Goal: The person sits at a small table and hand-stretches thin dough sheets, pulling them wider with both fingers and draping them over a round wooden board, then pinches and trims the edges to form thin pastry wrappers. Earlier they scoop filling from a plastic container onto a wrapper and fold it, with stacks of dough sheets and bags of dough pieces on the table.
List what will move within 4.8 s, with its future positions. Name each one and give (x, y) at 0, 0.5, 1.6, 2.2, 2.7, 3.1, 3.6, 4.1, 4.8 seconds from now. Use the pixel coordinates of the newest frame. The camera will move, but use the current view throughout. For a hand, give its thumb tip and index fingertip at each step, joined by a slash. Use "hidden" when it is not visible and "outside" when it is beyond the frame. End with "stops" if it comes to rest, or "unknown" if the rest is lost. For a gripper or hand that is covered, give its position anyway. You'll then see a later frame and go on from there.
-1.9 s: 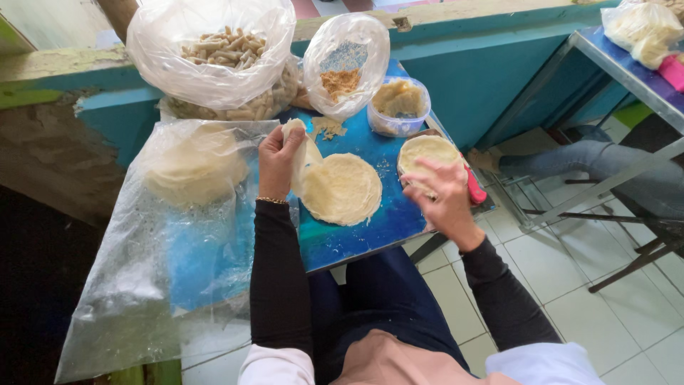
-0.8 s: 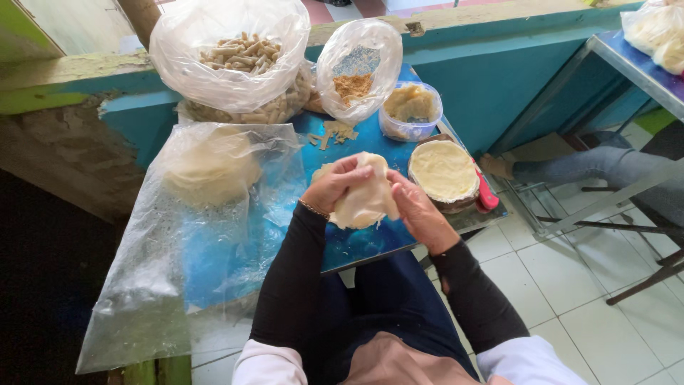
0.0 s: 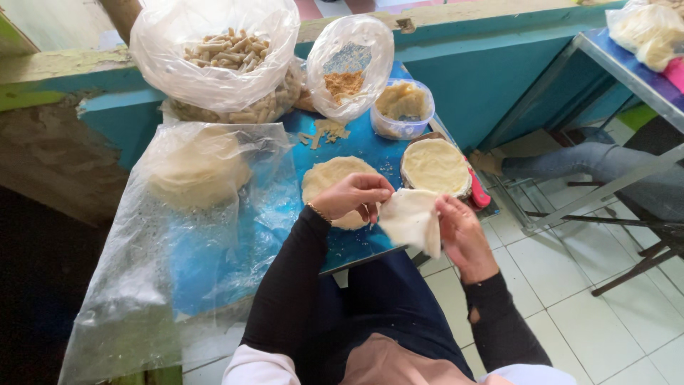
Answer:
thin round dough sheet: (411, 218) (444, 137) (430, 162) (437, 167) stops
left hand: (386, 193)/(391, 198) (355, 157)/(361, 162) (395, 164)/(396, 158) (400, 167)/(406, 165) (406, 175)/(407, 172) (407, 181)/(402, 182) (355, 171)/(352, 171) (308, 182)/(304, 175) (309, 177)/(303, 177)
right hand: (444, 195)/(434, 190) (439, 144)/(441, 137) (420, 168)/(424, 166) (432, 195)/(437, 189) (450, 198)/(453, 188) (453, 189)/(456, 185) (430, 193)/(431, 186) (343, 218)/(347, 205) (325, 204)/(331, 202)

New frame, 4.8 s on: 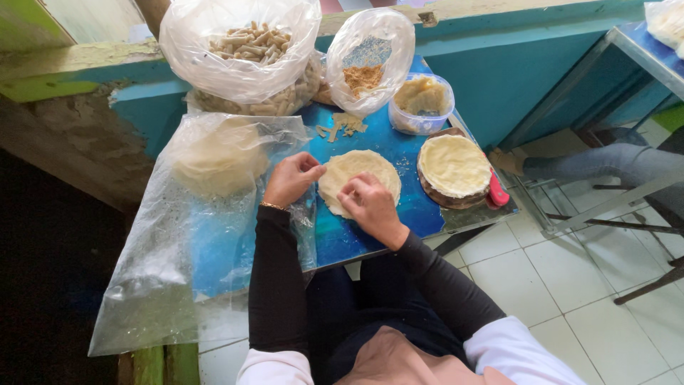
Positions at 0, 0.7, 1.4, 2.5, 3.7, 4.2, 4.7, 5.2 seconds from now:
thin round dough sheet: (358, 176) (358, 176) (361, 186) (367, 183) (341, 160) (342, 162) (341, 165) (330, 169)
left hand: (325, 170)/(320, 170) (347, 166)/(344, 150) (348, 170)/(341, 152) (368, 188)/(371, 167) (354, 154)/(345, 143) (334, 144)/(332, 140) (339, 161)/(333, 147) (331, 152)/(328, 146)
right hand: (340, 197)/(346, 195) (360, 173)/(369, 171) (379, 165)/(377, 162) (388, 179)/(388, 173) (346, 145)/(351, 136) (369, 161)/(377, 158) (350, 161)/(364, 157) (354, 162)/(366, 158)

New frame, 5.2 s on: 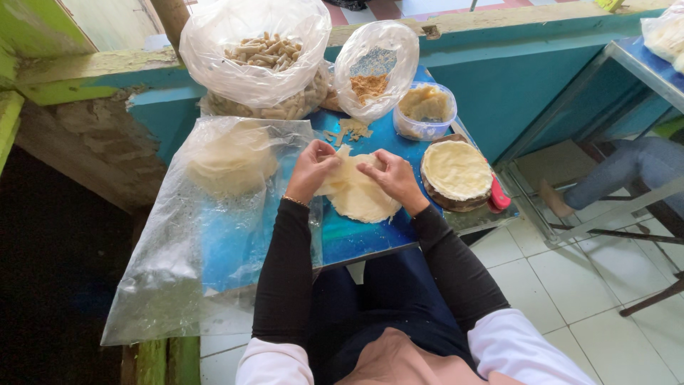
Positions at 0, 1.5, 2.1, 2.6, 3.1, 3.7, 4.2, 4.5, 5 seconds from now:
thin round dough sheet: (338, 171) (373, 206) (444, 235) (470, 210) (455, 173) (453, 173) (453, 171) (458, 168) (458, 168)
left hand: (337, 158)/(334, 152) (366, 180)/(370, 175) (424, 227)/(428, 216) (441, 196)/(437, 193) (426, 161)/(423, 142) (418, 165)/(423, 150) (417, 173)/(419, 158) (377, 175)/(378, 166) (373, 203)/(371, 195)
right hand: (360, 167)/(371, 164) (406, 197)/(396, 190) (464, 216)/(461, 208) (491, 187)/(490, 185) (466, 149)/(467, 149) (463, 153)/(466, 149) (466, 152)/(474, 143) (425, 179)/(428, 169) (393, 203)/(391, 197)

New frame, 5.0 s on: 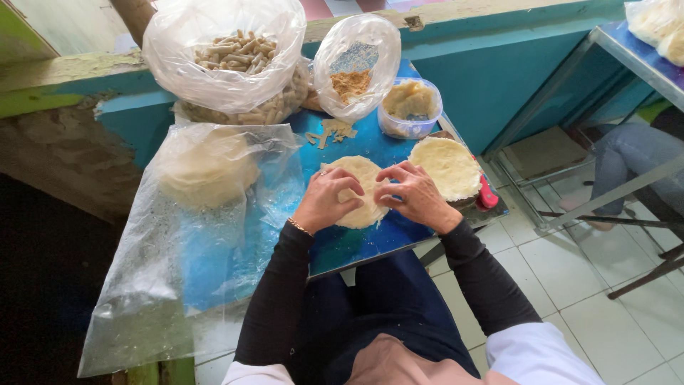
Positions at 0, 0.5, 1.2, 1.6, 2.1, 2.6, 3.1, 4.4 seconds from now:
left hand: (361, 204)/(358, 196) (360, 193)/(357, 187) (342, 176)/(341, 173) (331, 166)/(331, 165) (333, 173)/(330, 170) (358, 185)/(351, 182) (382, 198)/(375, 195) (344, 186)/(347, 183)
right hand: (381, 203)/(378, 197) (379, 201)/(377, 198) (378, 203)/(377, 201) (378, 200)/(377, 198) (377, 201)/(376, 198) (377, 196)/(375, 190) (393, 198)/(390, 190) (365, 218)/(365, 181)

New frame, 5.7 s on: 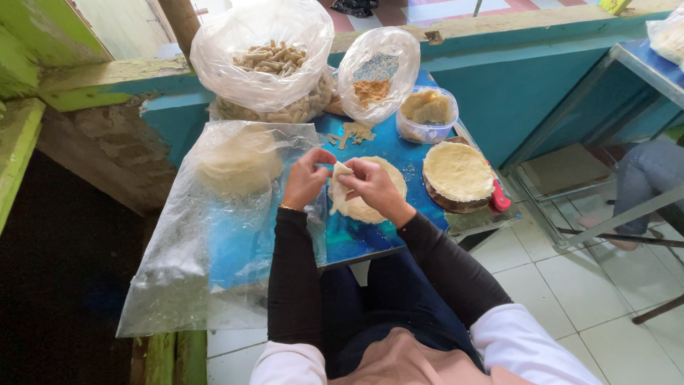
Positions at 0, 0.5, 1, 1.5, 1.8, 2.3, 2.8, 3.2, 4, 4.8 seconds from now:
thin round dough sheet: (342, 186) (336, 152) (361, 153) (366, 128) (342, 126) (390, 121) (452, 176) (462, 176) (374, 187) (374, 188)
left hand: (326, 166)/(332, 161) (325, 160)/(323, 159) (335, 148)/(333, 143) (356, 101)/(354, 97) (343, 96)/(341, 92) (392, 95)/(387, 91) (419, 157)/(424, 158) (428, 171)/(431, 166) (358, 167)/(355, 166) (360, 177)/(356, 164)
right hand: (340, 178)/(337, 174) (346, 141)/(353, 132) (379, 166)/(377, 144) (387, 120)/(391, 118) (359, 134)/(372, 104) (418, 111)/(412, 99) (461, 145)/(453, 152) (485, 153)/(478, 155) (394, 151)/(399, 138) (395, 210)/(394, 202)

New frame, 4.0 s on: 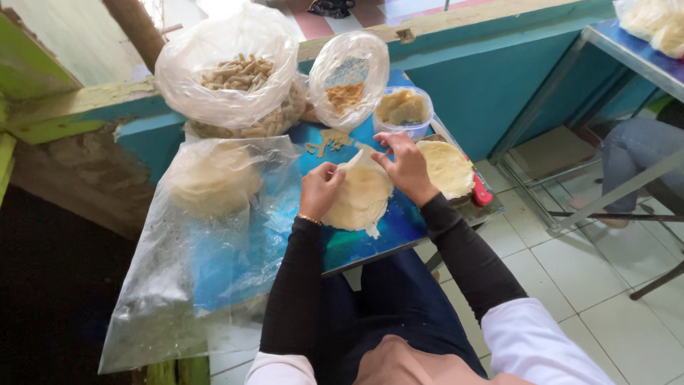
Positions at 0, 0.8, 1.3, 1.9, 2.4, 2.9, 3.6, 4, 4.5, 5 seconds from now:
thin round dough sheet: (357, 192) (357, 193) (367, 176) (439, 176) (432, 175) (431, 173) (429, 171) (430, 170) (435, 167) (435, 167)
left hand: (342, 172)/(338, 171) (344, 183)/(339, 169) (366, 168)/(374, 156) (411, 169)/(423, 152) (410, 153)/(416, 141) (407, 144)/(408, 137) (391, 180)/(393, 168) (395, 184)/(393, 164) (392, 175)/(391, 163) (378, 164)/(377, 164)
right hand: (374, 154)/(378, 141) (381, 213)/(380, 205) (387, 170)/(374, 141) (453, 169)/(447, 167) (445, 151)/(445, 149) (447, 149)/(451, 148) (447, 152)/(451, 147) (446, 150)/(451, 146) (424, 187)/(427, 177) (395, 201)/(400, 167)

